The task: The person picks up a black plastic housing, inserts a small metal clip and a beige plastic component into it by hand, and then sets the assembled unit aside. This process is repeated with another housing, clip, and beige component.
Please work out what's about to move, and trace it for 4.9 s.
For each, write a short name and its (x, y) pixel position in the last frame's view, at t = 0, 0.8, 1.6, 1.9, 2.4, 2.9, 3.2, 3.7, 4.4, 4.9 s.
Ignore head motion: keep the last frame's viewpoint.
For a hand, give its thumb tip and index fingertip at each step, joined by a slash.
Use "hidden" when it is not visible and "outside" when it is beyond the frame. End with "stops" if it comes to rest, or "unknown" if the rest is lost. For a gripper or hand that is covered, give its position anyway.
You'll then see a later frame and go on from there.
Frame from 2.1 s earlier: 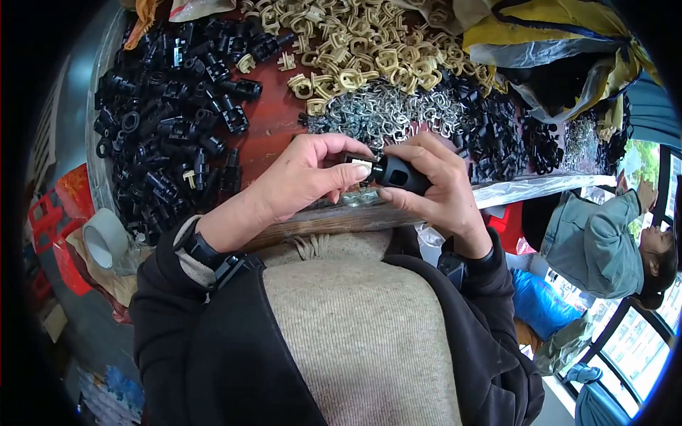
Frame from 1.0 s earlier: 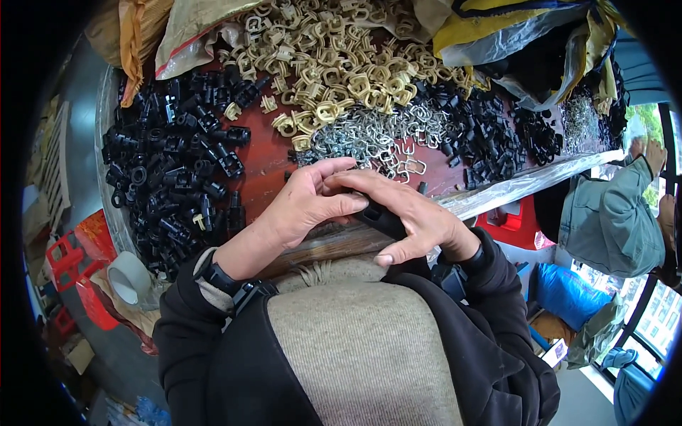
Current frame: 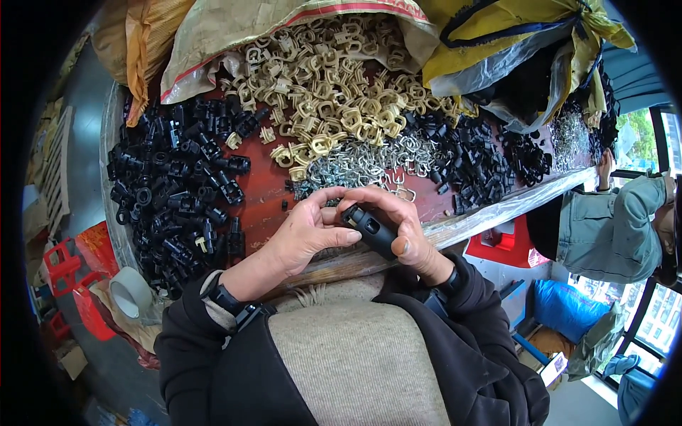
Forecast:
black plastic housing: (249, 122) (249, 122) (257, 130) (259, 133) (259, 142) (302, 187) (326, 215) (331, 215) (318, 146) (311, 99)
left hand: (354, 237)/(351, 193) (356, 232)/(352, 200) (255, 153)/(252, 131) (255, 152)/(251, 142) (255, 151)/(250, 145) (308, 204)/(300, 196) (352, 231)/(349, 221) (352, 218)/(346, 215) (232, 151)/(236, 138) (309, 119)/(302, 102)
right hand: (407, 251)/(348, 194) (395, 243)/(360, 211) (415, 222)/(415, 211) (378, 195)/(381, 191) (377, 193)/(379, 188) (367, 208)/(372, 204) (353, 223)/(349, 227) (362, 214)/(352, 216) (369, 202)/(367, 209) (375, 206)/(373, 210)

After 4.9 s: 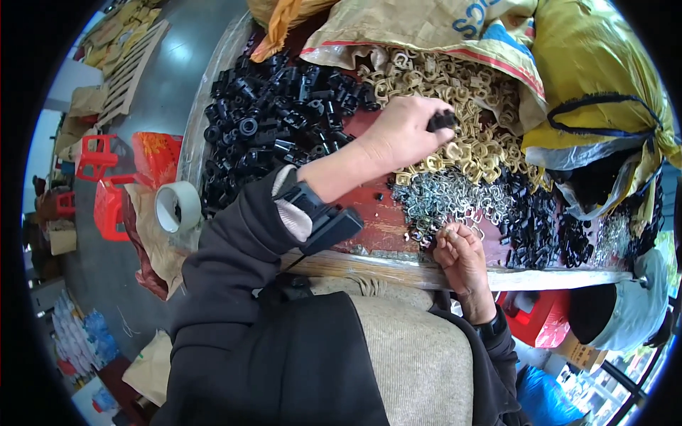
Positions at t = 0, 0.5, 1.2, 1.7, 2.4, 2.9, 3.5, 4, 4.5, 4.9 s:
black plastic housing: (441, 121) (298, 192) (305, 192) (305, 192) hidden hidden hidden hidden hidden hidden
black plastic housing: hidden hidden hidden hidden (372, 163) (322, 220) (436, 220) (440, 225) (443, 225) (439, 228)
left hand: (437, 137)/(434, 120) (285, 212)/(295, 196) (280, 205)/(290, 191) (281, 208)/(285, 197) (370, 176)/(377, 161) (323, 218)/(326, 214) (433, 208)/(443, 214) (435, 218)/(445, 222) (438, 227)/(447, 230) (433, 223)/(442, 224)
right hand: (453, 231)/(449, 234) (456, 228)/(451, 232) (457, 229)/(453, 230) (456, 228)/(452, 231) (457, 232)/(452, 234) (454, 231)/(449, 232) (447, 232)/(450, 228) (440, 235)/(443, 229) (439, 238)/(442, 233) (440, 261)/(443, 239)

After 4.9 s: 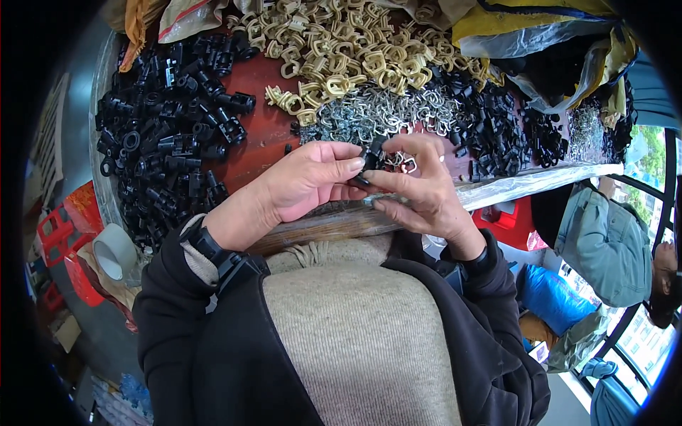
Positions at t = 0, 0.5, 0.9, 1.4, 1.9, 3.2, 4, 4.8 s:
black plastic housing: (369, 163) (373, 163) (367, 159) (362, 150) (351, 140) (347, 130) (370, 140) (371, 142)
small metal clip: hidden hidden hidden hidden hidden (375, 139) (399, 140) (390, 154)
left hand: (357, 159)/(373, 156) (362, 162)/(378, 163) (356, 159)/(372, 159) (350, 153)/(364, 149) (342, 141)/(355, 136) (333, 138)/(349, 122) (353, 140)/(370, 134) (352, 146)/(370, 137)
right hand: (383, 200)/(377, 175) (398, 182)/(399, 155) (425, 127)/(429, 120) (424, 127)/(432, 126) (416, 130)/(425, 134) (382, 150)/(382, 150) (402, 145)/(400, 152) (396, 151)/(395, 160)

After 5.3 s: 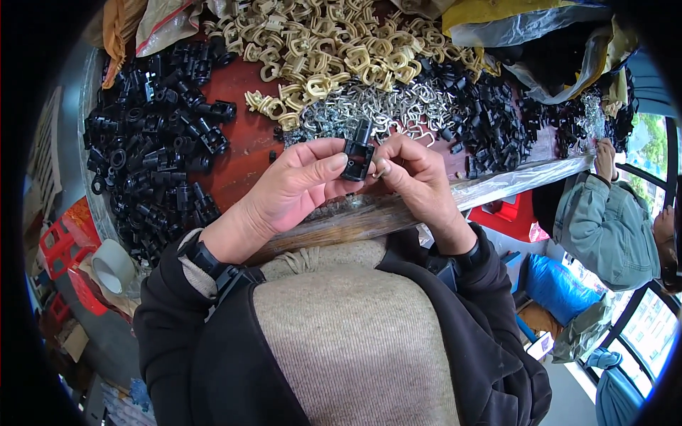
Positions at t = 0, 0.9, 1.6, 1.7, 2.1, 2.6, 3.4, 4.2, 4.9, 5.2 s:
black plastic housing: (358, 153) (361, 158) (301, 123) (308, 125) (296, 129) (326, 142) (348, 159) (359, 167) (358, 164) (363, 167)
small metal clip: (376, 173) (361, 170) hidden hidden hidden hidden hidden hidden hidden hidden
beige plastic ring component: hidden hidden hidden hidden hidden (347, 161) (382, 161) (377, 172) (374, 164) (382, 175)
left hand: (334, 156)/(354, 146) (345, 164)/(358, 160) (297, 143)/(290, 109) (299, 147)/(295, 114) (290, 147)/(301, 124) (310, 151)/(326, 135) (336, 160)/(349, 153) (349, 172)/(362, 163) stops
right hand: (381, 162)/(378, 167) (370, 172)/(377, 168) (361, 177)/(377, 176) (359, 177)/(374, 175) (350, 182)/(360, 163) (351, 182)/(364, 149) (380, 176)/(383, 149) (373, 183)/(377, 154) (374, 175)/(382, 152) (380, 183)/(387, 160)

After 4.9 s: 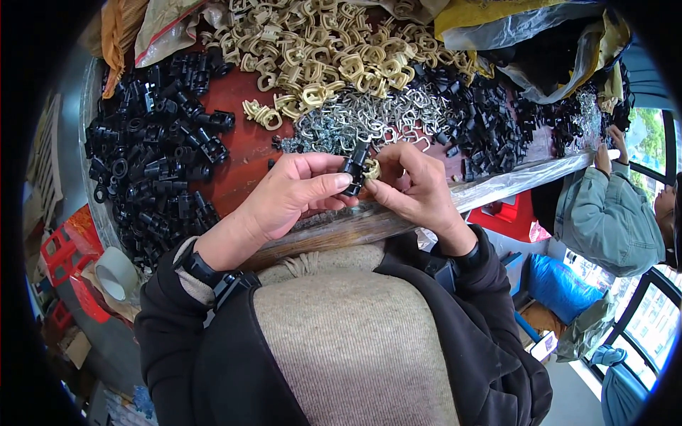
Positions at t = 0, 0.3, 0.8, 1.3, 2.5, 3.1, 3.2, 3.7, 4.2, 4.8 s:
black plastic housing: (355, 169) (360, 172) (360, 167) (358, 166) (346, 150) (354, 150) (352, 148) (355, 171) (357, 166) (346, 163)
beige plastic ring component: (371, 169) (379, 179) (368, 178) (355, 178) (344, 160) (354, 154) (350, 151) (350, 164) (348, 171) (336, 168)
small black plastic button: hidden hidden hidden hidden (420, 143) (362, 162) (360, 161) hidden hidden hidden
left hand: (346, 177)/(357, 169) (348, 178)/(361, 170) (347, 177)/(358, 167) (350, 178)/(357, 170) (336, 160)/(341, 150) (345, 160)/(350, 147) (345, 157)/(350, 144) (349, 169)/(359, 171) (346, 172)/(357, 166) (333, 174)/(342, 156)
right hand: (371, 180)/(378, 158) (377, 188)/(383, 165) (380, 176)/(379, 177) (374, 176)/(376, 167) (427, 144)/(423, 129) (368, 169)/(363, 145) (362, 170)/(359, 145) (357, 187)/(366, 158) (417, 177)/(426, 168) (503, 78)/(514, 70)

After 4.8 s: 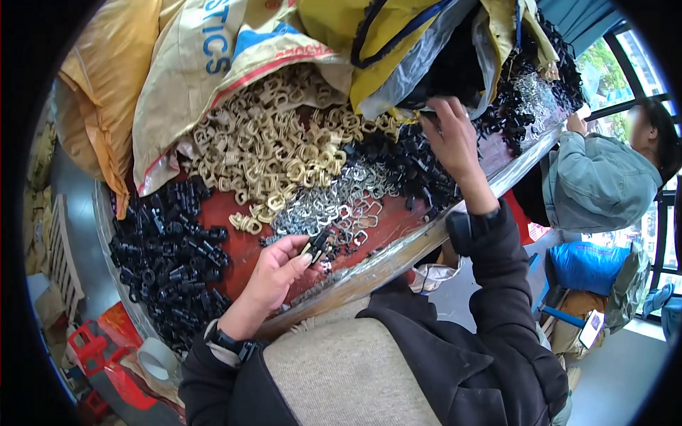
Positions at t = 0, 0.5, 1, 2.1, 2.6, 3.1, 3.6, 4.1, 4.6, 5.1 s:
black cylindrical handle shell: hidden (432, 121) (377, 216) (340, 250) (337, 260) (368, 246) (472, 237) hidden hidden hidden
black plastic housing: hidden hidden hidden (200, 192) (200, 192) (200, 192) (200, 192) (209, 187) (202, 210) (256, 273)
left hand: (308, 257)/(314, 240) (301, 253)/(306, 238) (301, 248)/(306, 230) (316, 254)/(324, 243) (315, 249)/(312, 222) (313, 251)/(313, 219) (236, 227)/(224, 200) (207, 198)/(201, 174) (202, 221)/(190, 203) (242, 282)/(250, 269)
right hand: (423, 120)/(430, 108) (428, 130)/(436, 112) (402, 195)/(371, 201) (333, 271)/(332, 228) (340, 292)/(319, 227) (398, 268)/(357, 213) (468, 237)/(474, 227) (486, 218)/(492, 210) (379, 227)/(374, 218) (344, 230)/(343, 226)

